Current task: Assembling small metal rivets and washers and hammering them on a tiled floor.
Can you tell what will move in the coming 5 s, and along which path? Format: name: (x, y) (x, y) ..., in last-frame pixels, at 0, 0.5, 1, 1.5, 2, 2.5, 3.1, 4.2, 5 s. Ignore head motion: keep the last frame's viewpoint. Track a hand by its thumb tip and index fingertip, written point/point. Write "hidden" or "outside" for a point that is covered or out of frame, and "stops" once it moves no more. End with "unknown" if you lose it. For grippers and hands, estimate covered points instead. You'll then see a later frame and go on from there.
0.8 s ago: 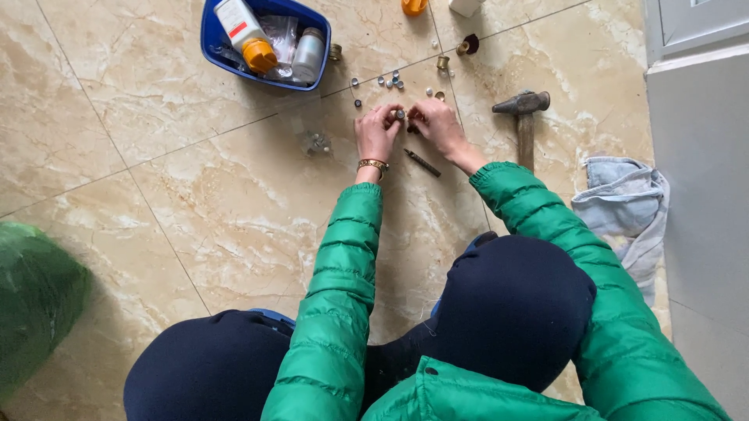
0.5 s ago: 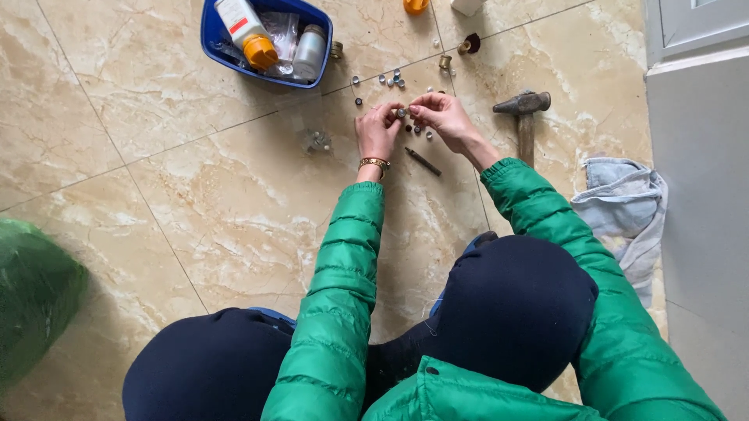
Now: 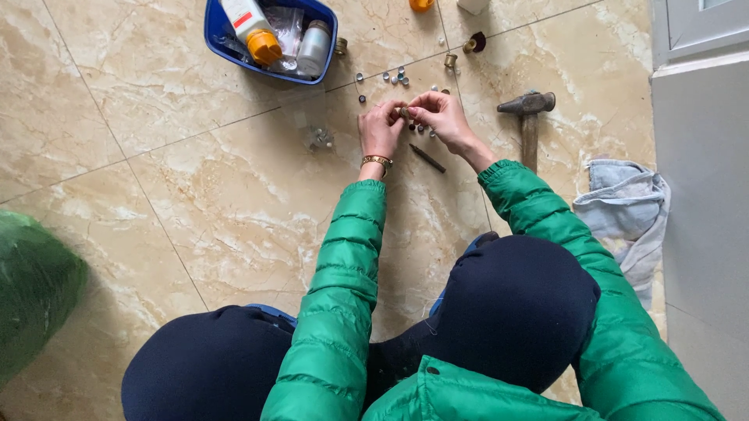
hammer with wooden handle: (529, 123) (529, 123) (529, 123) (503, 119) (432, 110) (422, 119) (420, 124) (419, 121) (510, 143)
right hand: (407, 110)/(410, 104) (408, 107)/(410, 104) (496, 92)/(517, 86) (494, 120)/(495, 122) (420, 123)/(439, 117) (413, 133)/(432, 127) (413, 135)/(431, 127) (411, 134)/(431, 131) (433, 129)/(440, 117)

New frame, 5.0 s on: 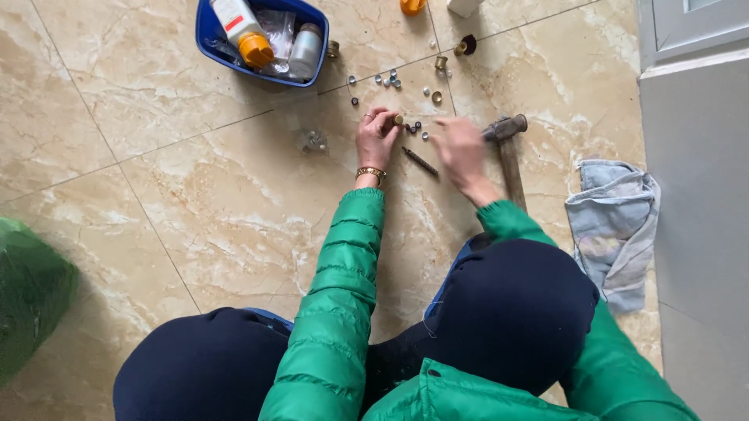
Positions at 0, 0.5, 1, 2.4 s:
dark metal punch: (420, 161) (420, 161) (419, 159) (432, 120)
round brass die cap: (399, 119) (417, 101) (437, 117) hidden
left hand: (403, 127)/(399, 115) (399, 129)/(398, 116) (404, 118)/(396, 103) (390, 116)/(391, 112)
right hand: (429, 133)/(436, 120) (413, 101)/(420, 97) (414, 166)/(426, 157) (430, 117)/(431, 115)

